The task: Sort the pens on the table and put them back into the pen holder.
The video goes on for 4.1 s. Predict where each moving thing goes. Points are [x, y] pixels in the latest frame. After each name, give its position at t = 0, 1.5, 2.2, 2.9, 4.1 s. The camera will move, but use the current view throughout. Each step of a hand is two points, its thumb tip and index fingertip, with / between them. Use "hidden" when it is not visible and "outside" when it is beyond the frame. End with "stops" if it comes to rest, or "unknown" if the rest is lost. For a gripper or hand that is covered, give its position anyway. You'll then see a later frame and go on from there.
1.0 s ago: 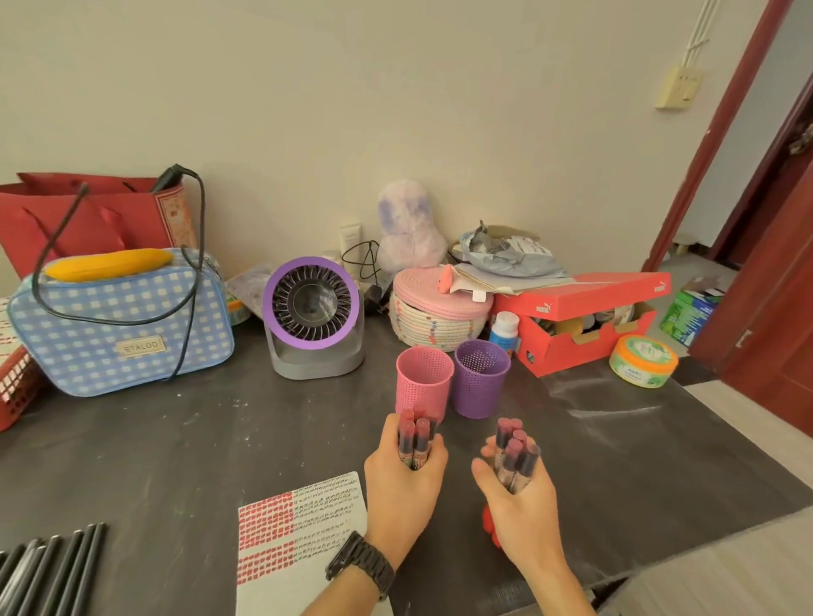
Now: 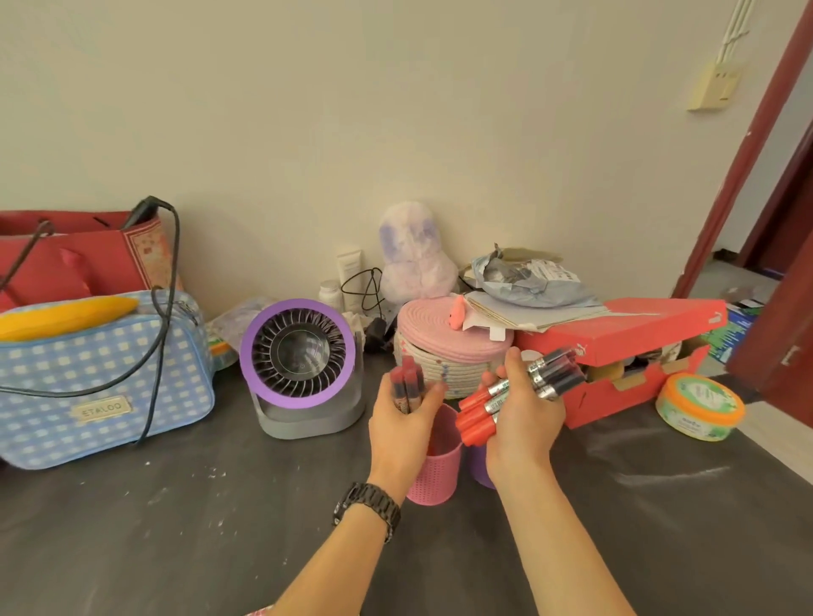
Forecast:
bunch of red pens: [408, 387] [429, 424] hidden hidden hidden
bunch of red pens: [518, 396] [442, 430] hidden hidden hidden
left hand: [442, 382]/[424, 381] [420, 372]/[423, 361] [408, 389]/[431, 382] outside outside
right hand: [507, 350]/[506, 355] [455, 358]/[438, 370] [435, 390]/[411, 383] outside outside

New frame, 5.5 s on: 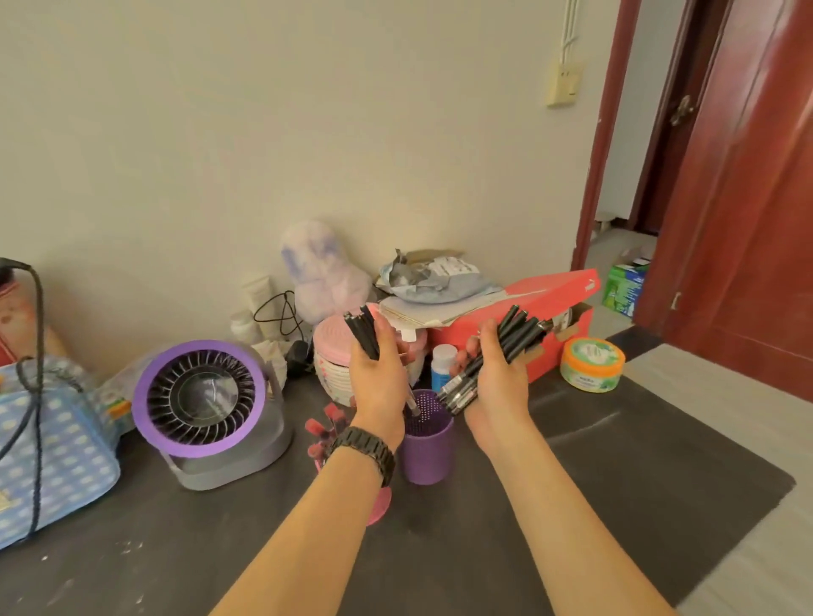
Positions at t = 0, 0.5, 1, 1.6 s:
bunch of black pens: [379, 356] [406, 367] [413, 405] [405, 416]
bunch of black pens: [493, 361] [443, 377] [429, 405] [430, 411]
left hand: [380, 312]/[397, 325] [420, 333]/[427, 346] [407, 333]/[419, 323] [265, 539]/[250, 503]
right hand: [482, 321]/[476, 338] [432, 334]/[423, 351] [420, 356]/[404, 356] [419, 363]/[417, 352]

